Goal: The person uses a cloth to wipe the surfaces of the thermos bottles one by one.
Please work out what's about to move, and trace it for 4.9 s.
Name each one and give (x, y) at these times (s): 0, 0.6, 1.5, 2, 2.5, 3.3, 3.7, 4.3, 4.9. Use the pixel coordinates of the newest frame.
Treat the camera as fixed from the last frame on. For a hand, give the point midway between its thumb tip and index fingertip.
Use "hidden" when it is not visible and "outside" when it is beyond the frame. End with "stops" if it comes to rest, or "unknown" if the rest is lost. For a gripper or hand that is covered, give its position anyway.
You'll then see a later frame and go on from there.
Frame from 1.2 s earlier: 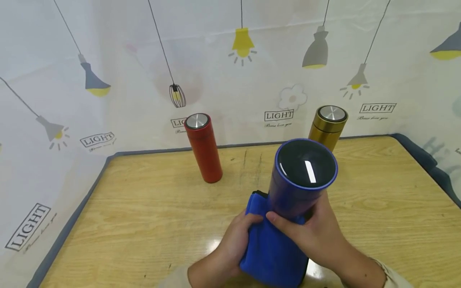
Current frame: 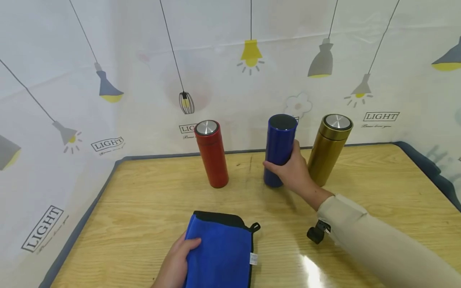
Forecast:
red thermos bottle: (212, 154) (212, 154) (212, 154) (212, 154) (213, 154) (216, 166) (237, 177) (264, 203) (271, 208)
blue cloth with black trim: (219, 253) (221, 253) (213, 251) (210, 253) (210, 254) (206, 253) (188, 243) (210, 201) (235, 207)
left hand: (202, 228) (204, 227) (196, 225) (191, 229) (191, 231) (188, 231) (165, 222) (195, 180) (238, 187)
right hand: (273, 149) (272, 151) (268, 170) (229, 155) (216, 146) (214, 160) (234, 172) (261, 194) (269, 198)

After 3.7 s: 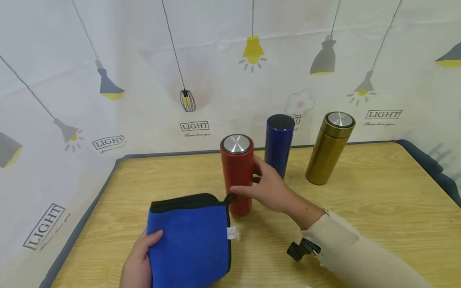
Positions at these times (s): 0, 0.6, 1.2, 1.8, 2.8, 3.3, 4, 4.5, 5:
red thermos bottle: (238, 175) (266, 201) (273, 206) (269, 212) (273, 208) (287, 200) (277, 205) (288, 197) (275, 204)
blue cloth with black trim: (189, 242) (212, 199) (237, 205) (235, 210) (238, 214) (254, 223) (241, 217) (252, 221) (243, 216)
left hand: (166, 220) (196, 178) (240, 185) (254, 200) (248, 200) (264, 205) (250, 199) (262, 202) (254, 199)
right hand: (235, 170) (263, 192) (271, 196) (266, 205) (270, 203) (282, 194) (274, 198) (291, 183) (280, 189)

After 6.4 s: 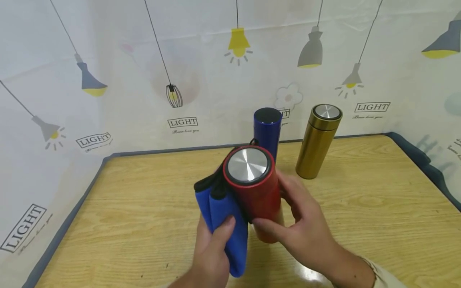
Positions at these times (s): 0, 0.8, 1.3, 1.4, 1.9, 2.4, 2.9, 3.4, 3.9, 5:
red thermos bottle: (258, 197) (262, 196) (265, 194) (262, 196) (253, 200) (264, 194) (260, 195) (253, 197) (255, 188) (254, 195)
blue cloth with black trim: (223, 216) (230, 220) (233, 222) (231, 221) (218, 212) (234, 221) (231, 218) (225, 217) (231, 220) (226, 222)
right hand: (259, 192) (263, 192) (266, 190) (265, 192) (259, 195) (269, 188) (265, 187) (263, 189) (260, 191) (260, 196)

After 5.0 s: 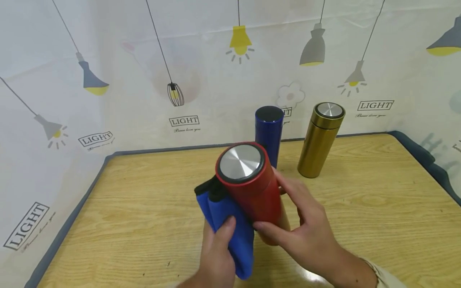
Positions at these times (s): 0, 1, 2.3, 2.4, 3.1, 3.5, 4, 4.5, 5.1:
red thermos bottle: (256, 194) (255, 195) (248, 198) (247, 197) (243, 195) (251, 195) stops
left hand: (229, 202) (231, 198) (224, 193) (223, 193) (217, 193) (219, 200) (222, 201) (224, 202) (229, 200)

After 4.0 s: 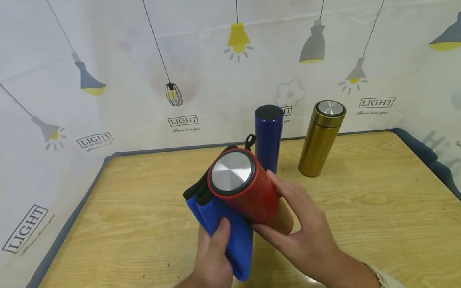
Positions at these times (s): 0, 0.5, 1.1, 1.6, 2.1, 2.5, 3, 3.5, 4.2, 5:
left hand: (222, 202) (224, 203) (229, 201) (227, 203) (224, 201) (229, 201) (228, 199) (232, 199) (227, 200) (225, 204)

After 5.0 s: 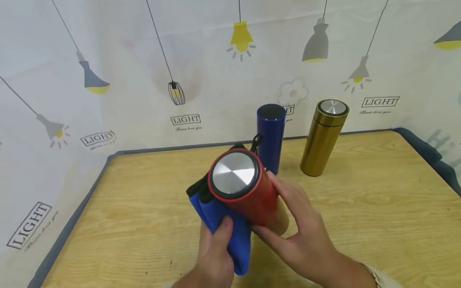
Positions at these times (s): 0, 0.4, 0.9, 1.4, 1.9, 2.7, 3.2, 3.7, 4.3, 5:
red thermos bottle: (251, 195) (249, 198) (252, 193) (256, 192) (244, 201) (245, 208) (246, 203) (244, 207) (243, 212) (250, 199)
blue cloth with black trim: (224, 220) (220, 221) (228, 221) (232, 222) (193, 196) (206, 193) (209, 193) (203, 193) (202, 196) (202, 197)
left hand: (227, 202) (224, 202) (239, 201) (240, 203) (199, 190) (207, 202) (210, 200) (207, 201) (204, 200) (199, 190)
right hand: (261, 197) (260, 200) (263, 198) (264, 197) (249, 205) (247, 209) (250, 206) (247, 209) (246, 212) (254, 203)

